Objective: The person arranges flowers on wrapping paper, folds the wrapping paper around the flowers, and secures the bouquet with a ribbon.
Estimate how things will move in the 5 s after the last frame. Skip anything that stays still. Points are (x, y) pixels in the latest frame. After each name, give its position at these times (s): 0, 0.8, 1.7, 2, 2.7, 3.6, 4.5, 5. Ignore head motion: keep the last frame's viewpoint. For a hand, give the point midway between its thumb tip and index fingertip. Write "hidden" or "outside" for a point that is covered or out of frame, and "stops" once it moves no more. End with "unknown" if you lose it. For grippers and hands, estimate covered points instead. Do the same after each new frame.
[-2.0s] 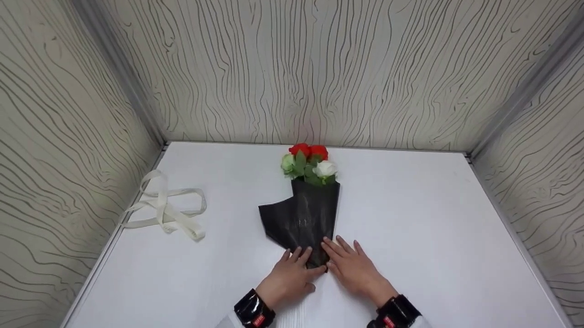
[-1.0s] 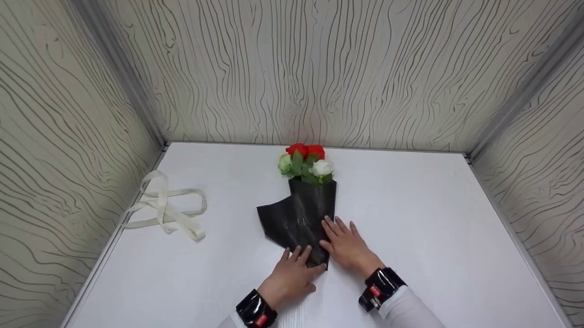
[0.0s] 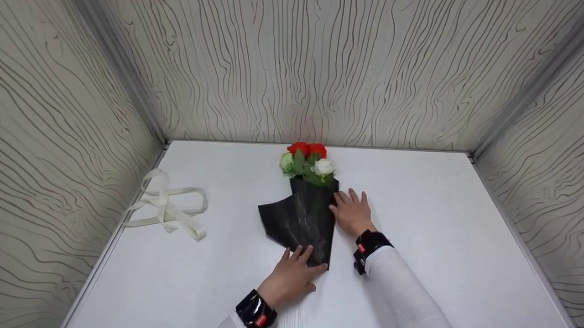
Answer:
right hand: (340, 208) (343, 205) (339, 266) (342, 272) (344, 229) (346, 199) (328, 233) (324, 262)

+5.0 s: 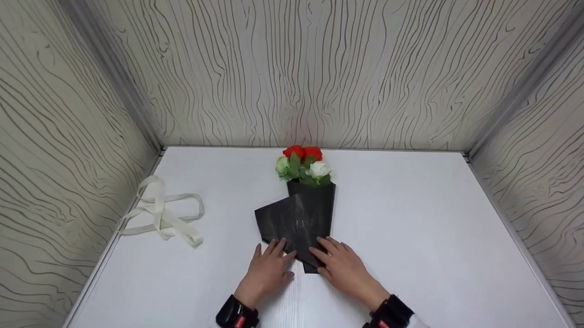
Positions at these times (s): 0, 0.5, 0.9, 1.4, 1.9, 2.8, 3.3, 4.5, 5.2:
rose bouquet in black wrapping paper: (308, 209) (308, 209) (308, 208) (326, 205) (359, 202) (388, 196) (386, 190) stops
right hand: (322, 265) (312, 260) (310, 260) (328, 256) (362, 250) (380, 242) (379, 237) (381, 233) (363, 234)

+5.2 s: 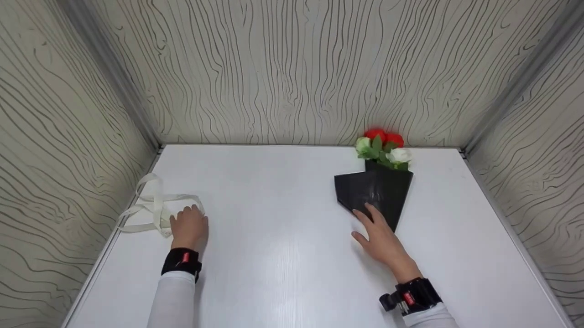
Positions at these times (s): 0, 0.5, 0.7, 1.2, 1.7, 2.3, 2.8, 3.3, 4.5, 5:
cream printed ribbon: (162, 210) (184, 218) (207, 226) (248, 237) (257, 239) (287, 246) (303, 251) (309, 253) (314, 208) (324, 189)
left hand: (209, 222) (249, 229) (276, 236) (315, 256) (320, 261) (316, 256) (311, 266) (309, 267) (249, 217) (213, 202)
right hand: (361, 229) (340, 236) (331, 236) (318, 234) (315, 246) (321, 258) (321, 262) (327, 263) (409, 216) (460, 191)

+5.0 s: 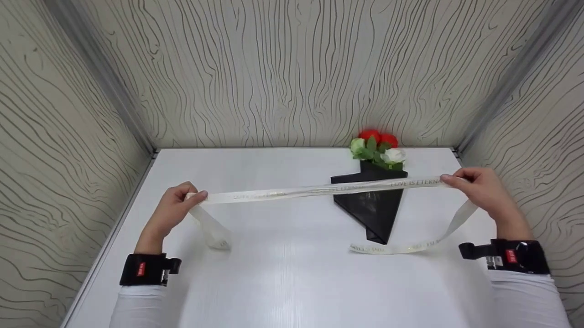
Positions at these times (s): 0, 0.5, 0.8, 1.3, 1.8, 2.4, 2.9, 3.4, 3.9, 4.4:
cream printed ribbon: (319, 190) (324, 181) (324, 193) (324, 230) (324, 239) stops
left hand: (209, 205) (178, 195) (180, 204) (198, 239) (204, 246) (205, 244) (238, 237) (268, 246) stops
right hand: (453, 189) (498, 181) (485, 199) (450, 235) (440, 243) (434, 239) (429, 219) (402, 223) (392, 223) (388, 221)

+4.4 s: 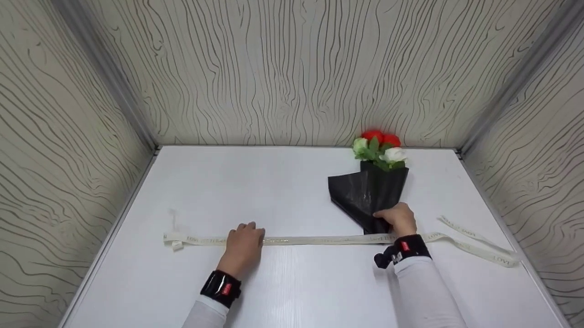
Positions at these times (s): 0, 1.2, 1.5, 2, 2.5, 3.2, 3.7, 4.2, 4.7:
rose bouquet in black wrapping paper: (379, 184) (381, 180) (395, 167) (397, 155) (372, 157) (351, 160) (328, 165) (313, 174) (306, 175)
left hand: (271, 243) (271, 243) (271, 244) (279, 229) (328, 222) (325, 219) (318, 213) (319, 217) (313, 217)
right hand: (390, 222) (385, 219) (391, 205) (381, 197) (355, 203) (337, 208) (326, 217) (319, 228) (326, 218)

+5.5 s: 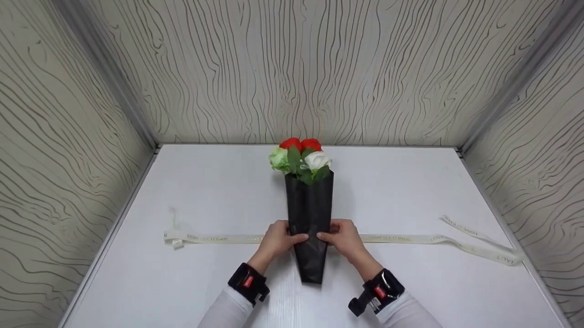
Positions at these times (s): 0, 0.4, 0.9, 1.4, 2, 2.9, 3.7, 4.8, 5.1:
rose bouquet in black wrapping paper: (308, 204) (308, 214) (309, 217) (309, 218) (302, 207) stops
cream printed ribbon: (331, 239) (331, 239) (331, 239) (332, 235) (328, 223) stops
left hand: (310, 242) (308, 247) (304, 242) (312, 251) (304, 240) (306, 239) (284, 228) (189, 243) (186, 240)
right hand: (325, 240) (326, 247) (332, 245) (325, 248) (317, 236) (319, 236) (341, 225) (430, 241) (441, 248)

